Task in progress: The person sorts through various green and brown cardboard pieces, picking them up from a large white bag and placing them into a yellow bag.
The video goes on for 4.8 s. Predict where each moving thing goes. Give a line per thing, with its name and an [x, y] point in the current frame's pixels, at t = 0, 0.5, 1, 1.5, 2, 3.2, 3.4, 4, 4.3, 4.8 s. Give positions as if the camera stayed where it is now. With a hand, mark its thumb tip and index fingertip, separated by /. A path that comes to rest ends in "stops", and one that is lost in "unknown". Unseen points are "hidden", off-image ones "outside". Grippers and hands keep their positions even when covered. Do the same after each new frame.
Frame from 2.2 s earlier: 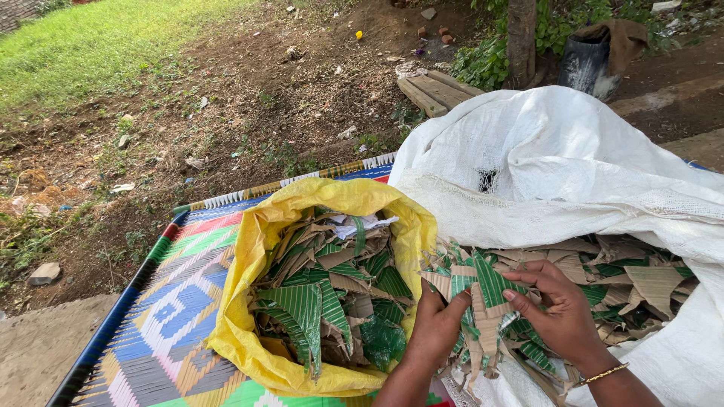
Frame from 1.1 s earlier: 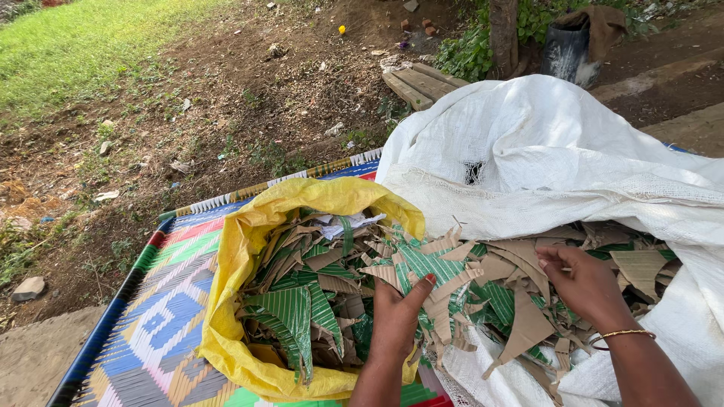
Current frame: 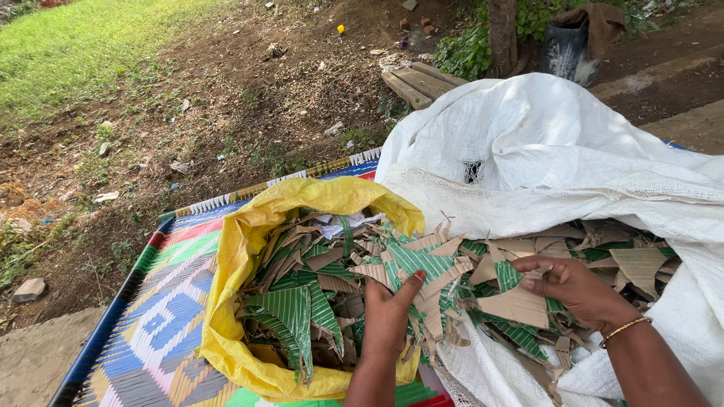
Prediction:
bunch of green and brown cardboard scraps: [417, 275] [412, 272] [433, 279] [456, 289] [452, 287] [416, 273] [420, 269] [456, 284] [452, 278] [425, 270]
curved brown cardboard scrap: [517, 304] [483, 322] hidden hidden hidden hidden hidden hidden hidden hidden
forked green striped cardboard scrap: hidden hidden hidden hidden hidden [519, 249] [527, 239] [482, 264] [466, 268] [434, 261]
left hand: [419, 276]/[398, 255] [414, 276]/[395, 255] [435, 281]/[414, 258] [455, 289]/[437, 265] [449, 280]/[424, 259] [410, 276]/[392, 265] [416, 276]/[397, 260] [454, 284]/[429, 258] [460, 285]/[436, 259] [426, 278]/[397, 252]
right hand: [522, 285]/[515, 268] [487, 311]/[479, 295] [557, 246]/[572, 233] [484, 308]/[475, 297] [486, 314]/[468, 300] [537, 267]/[538, 256] [542, 257]/[539, 243] [495, 282]/[505, 252] [481, 299]/[484, 265] [527, 270]/[523, 247]

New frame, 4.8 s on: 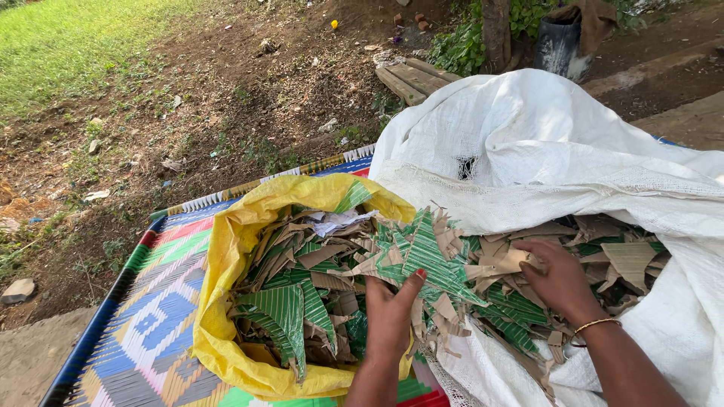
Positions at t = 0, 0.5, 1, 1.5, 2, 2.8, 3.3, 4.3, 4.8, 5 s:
bunch of green and brown cardboard scraps: [419, 267] [422, 264] [424, 268] [439, 275] [448, 281] [449, 277] [449, 276] [274, 263] [273, 271] [264, 284]
forked green striped cardboard scrap: [428, 258] [428, 255] [434, 260] [450, 263] hidden hidden hidden hidden hidden hidden
green cardboard scrap with brown band: hidden hidden [549, 264] [572, 246] [480, 270] [463, 279] [470, 277] hidden hidden hidden
left hand: [420, 274]/[391, 249] [420, 275]/[394, 248] [428, 279]/[404, 252] [444, 283]/[415, 253] [445, 282]/[417, 253] [449, 287]/[417, 252] [448, 289]/[426, 256] [222, 308]/[212, 279] [212, 303]/[202, 278] [207, 305]/[203, 278]
right hand: [521, 266]/[517, 243] [524, 257]/[526, 247] [575, 242]/[572, 225] [600, 242]/[606, 223] [496, 274]/[522, 238] [472, 292]/[512, 241] [497, 309]/[475, 287] [301, 307]/[286, 298] [299, 354]/[275, 350] [283, 310]/[257, 299]

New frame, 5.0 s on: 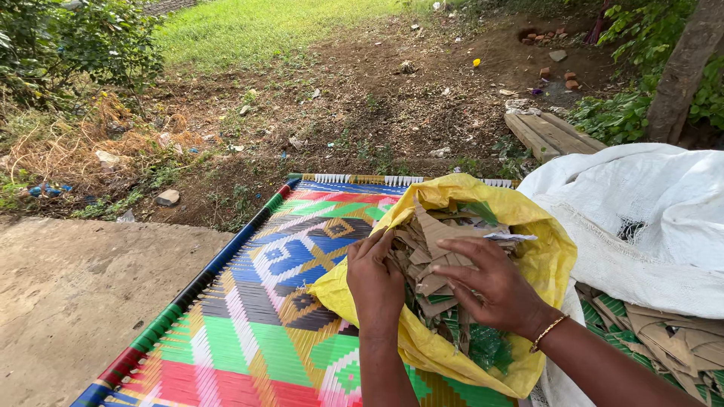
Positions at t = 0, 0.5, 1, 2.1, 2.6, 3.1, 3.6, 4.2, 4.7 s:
yellow plastic sack: [450, 283] [448, 281] [454, 277] [453, 279] [454, 276] [449, 279] [455, 279] [462, 270] [464, 271]
left hand: [385, 256]/[391, 232] [397, 265]/[408, 244] [391, 277]/[408, 255] [489, 304]/[476, 266] [459, 301]/[457, 269] [460, 308]/[456, 271] [465, 305]/[458, 270] [537, 307]/[514, 280] [486, 385]/[479, 376]
right hand: [452, 287]/[433, 268] [401, 282]/[397, 248] [387, 271]/[390, 251] [560, 312]/[561, 265] [557, 285]/[588, 247] [560, 219]/[556, 204] [557, 277]/[587, 227] [620, 361]/[629, 335] [646, 355]/[646, 336]

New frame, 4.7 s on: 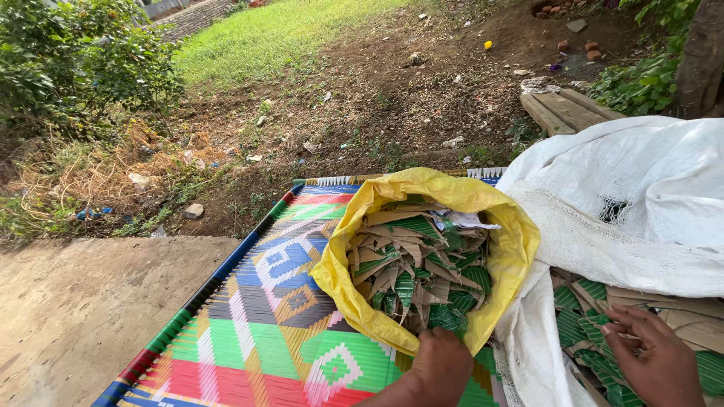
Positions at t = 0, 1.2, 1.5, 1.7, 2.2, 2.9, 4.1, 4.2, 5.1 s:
bunch of mostly green cardboard scraps: hidden hidden hidden hidden [583, 289] [571, 282] [518, 283] [519, 285] [550, 276]
left hand: [452, 369]/[446, 361] [622, 357]/[579, 287] [581, 315]/[516, 250] [580, 335]/[525, 266] [574, 340]/[559, 287] [544, 303]/[530, 253] [498, 310]/[484, 248] [498, 310]/[485, 248] [534, 295]/[509, 246]
right hand: [607, 332]/[609, 313] [637, 321]/[637, 308] [638, 319]/[642, 297] [602, 340]/[619, 298] [646, 317]/[649, 301] [655, 330]/[658, 301] [669, 353]/[655, 311] [669, 347]/[657, 317] [674, 322]/[664, 315]

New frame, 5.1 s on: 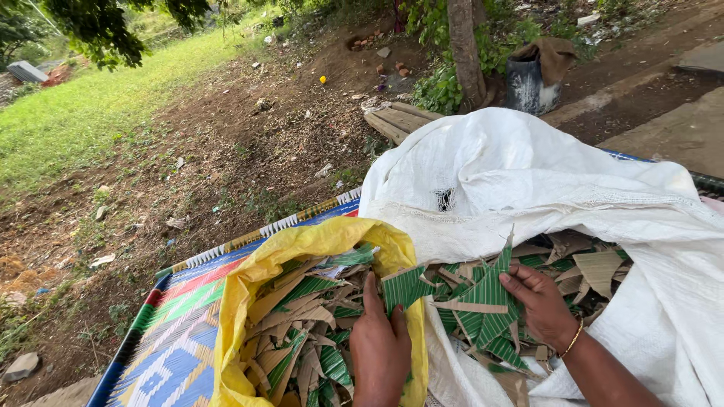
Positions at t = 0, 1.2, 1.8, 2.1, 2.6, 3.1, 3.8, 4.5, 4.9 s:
bunch of mostly green cardboard scraps: [405, 288] [420, 308] [378, 295] [381, 296] [390, 294] [437, 303] [369, 296] [381, 300] [400, 305]
pointed green cardboard scrap with brown strip: [486, 303] [430, 307] [389, 291] [391, 292] [398, 291] hidden hidden hidden hidden
triangular brown cardboard scrap: hidden hidden [493, 273] [497, 274] [494, 265] [454, 290] [376, 293] [387, 294] [404, 296]
left hand: [399, 311]/[367, 273] [415, 322]/[405, 300] [377, 308]/[374, 293] [381, 308]/[378, 290] [391, 309]/[382, 291] [433, 317]/[412, 298] [377, 302]/[369, 288] [385, 303]/[377, 289] [403, 305]/[378, 282]
right hand: [506, 278]/[499, 276] [500, 272]/[498, 258] [487, 305]/[479, 279] [481, 316]/[473, 279] [506, 272]/[499, 268] [473, 302]/[469, 290] [485, 299]/[476, 273] [501, 273]/[503, 278] [498, 282]/[504, 274]

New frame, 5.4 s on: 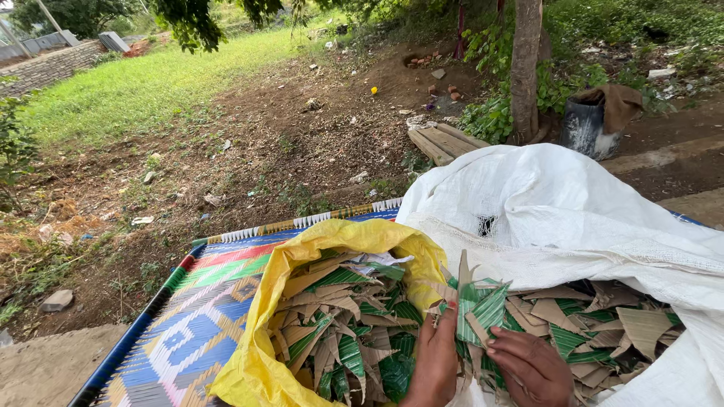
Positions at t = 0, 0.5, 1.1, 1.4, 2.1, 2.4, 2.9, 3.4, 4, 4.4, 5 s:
bunch of mostly green cardboard scraps: [475, 311] [453, 294] [441, 295] [445, 299] [444, 304] [453, 302] [485, 319] [452, 305] [455, 301] [475, 318] [475, 319]
ribbed brown and green cardboard scrap: [484, 308] [464, 290] [451, 291] [456, 295] [455, 301] [464, 298] hidden hidden hidden hidden hidden
arched green striped cardboard scrap: hidden hidden [526, 321] [535, 304] [529, 318] [557, 299] [497, 319] [461, 308] [459, 304] [480, 320] hidden
glossy green cardboard scrap with brown back: hidden hidden hidden hidden hidden hidden hidden hidden [564, 299] [547, 333] [496, 330]
left hand: [451, 313]/[447, 301] [458, 314]/[443, 310] [445, 315]/[435, 299] [448, 316]/[438, 295] [449, 317]/[434, 292] [459, 319]/[434, 292] [487, 336]/[465, 312] [461, 317]/[450, 302] [462, 313]/[456, 305] [485, 327]/[474, 314] [478, 326]/[460, 311]
right hand: [495, 356]/[492, 349] [590, 307]/[589, 287] [547, 315]/[547, 303] [558, 311]/[556, 308] [557, 321]/[551, 319] [575, 309]/[565, 308] [515, 334]/[513, 319] [561, 324]/[549, 303] [557, 319]/[562, 325] [556, 334]/[552, 323] [544, 323]/[550, 292]

